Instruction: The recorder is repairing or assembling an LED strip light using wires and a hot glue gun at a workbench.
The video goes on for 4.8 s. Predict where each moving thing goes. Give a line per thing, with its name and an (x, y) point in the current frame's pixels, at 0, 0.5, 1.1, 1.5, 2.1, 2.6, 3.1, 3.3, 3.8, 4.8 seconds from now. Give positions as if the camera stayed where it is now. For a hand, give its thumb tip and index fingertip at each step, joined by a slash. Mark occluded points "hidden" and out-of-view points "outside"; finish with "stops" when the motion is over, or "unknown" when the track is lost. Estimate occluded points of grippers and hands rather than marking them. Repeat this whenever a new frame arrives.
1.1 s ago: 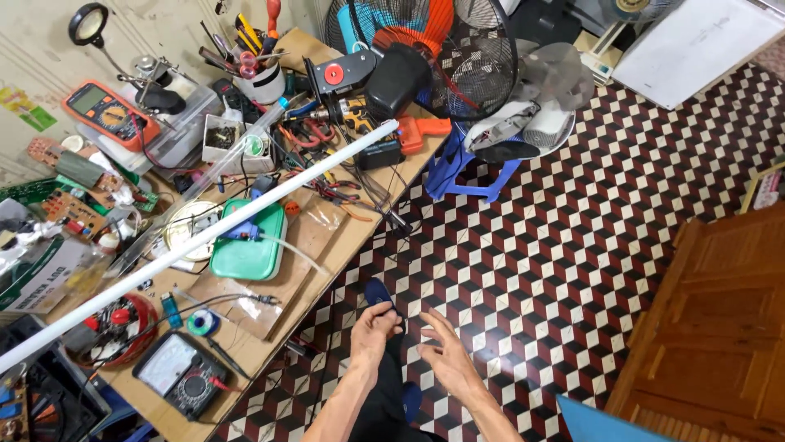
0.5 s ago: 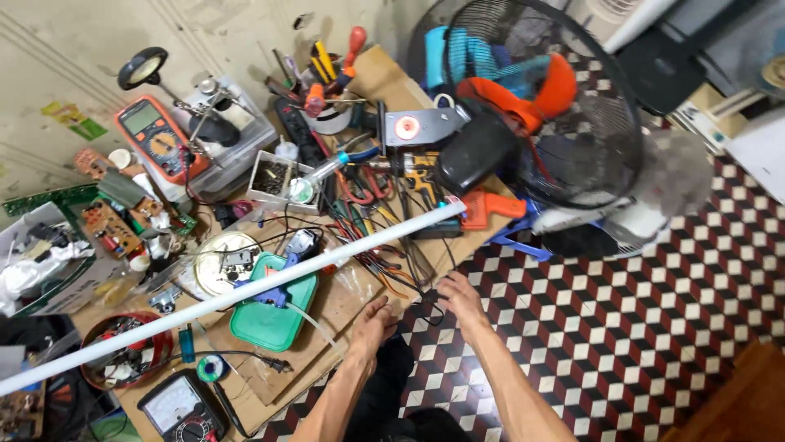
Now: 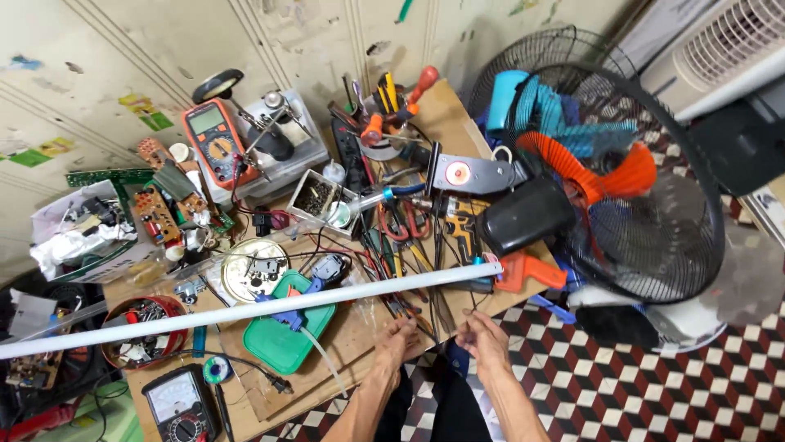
long white LED tube: (239, 312) (239, 312) (239, 312) (239, 312) (239, 312) (239, 312) (233, 310) (238, 303) (247, 289) (262, 269)
blue hot glue gun: (292, 312) (292, 312) (292, 312) (292, 312) (292, 312) (292, 312) (299, 308) (291, 323) (266, 370) outside
black power cable: (437, 340) (431, 349) (420, 341) (413, 345) (422, 345) hidden hidden hidden hidden hidden
left hand: (412, 323)/(412, 324) (395, 315)/(399, 321) (390, 313)/(395, 316) (383, 311)/(388, 316) (404, 341)/(410, 338) (303, 320)/(287, 326) (316, 308)/(299, 321) (315, 322)/(309, 333) (291, 372)/(278, 380) outside
right hand: (468, 316)/(465, 312) (472, 317)/(469, 317) (430, 336)/(435, 323) (425, 334)/(415, 339) (429, 342)/(428, 336) (365, 339)/(365, 326) (355, 300)/(345, 289) (346, 297)/(337, 283) (350, 295)/(341, 279) (345, 287)/(336, 269)

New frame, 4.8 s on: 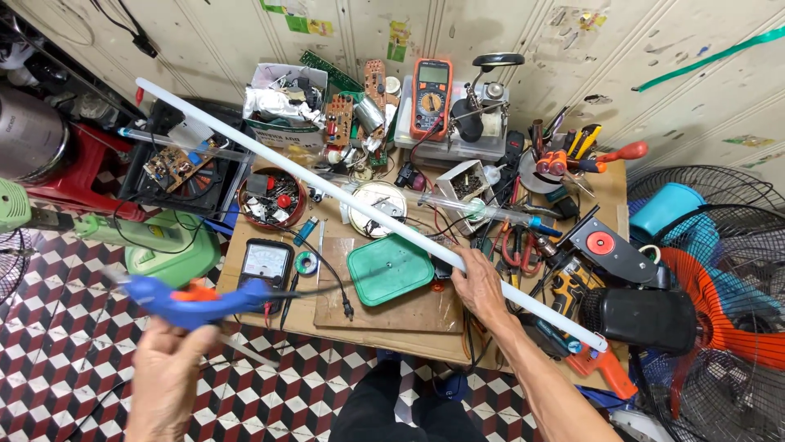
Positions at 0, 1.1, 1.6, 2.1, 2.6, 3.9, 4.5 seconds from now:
long white LED tube: (370, 212) (366, 211) (387, 226) (348, 215) stops
blue hot glue gun: (190, 307) (225, 289) (368, 244) (570, 327) (679, 370) (533, 319) (505, 324)
small orange connector: (438, 286) (438, 286) (438, 286) (438, 286) (438, 286) hidden (451, 304)
left hand: (220, 326)/(204, 297) (243, 309)/(237, 278) (378, 266)/(362, 255) (544, 367)/(538, 340) (537, 326)/(534, 322) (424, 321)/(439, 289) (445, 315)/(443, 304)
right hand: (457, 269)/(457, 250) (450, 275)/(450, 258) (465, 284)/(473, 260) (539, 338)/(549, 314) (656, 366)/(642, 346) (515, 324)/(510, 313) (486, 322)/(479, 318)

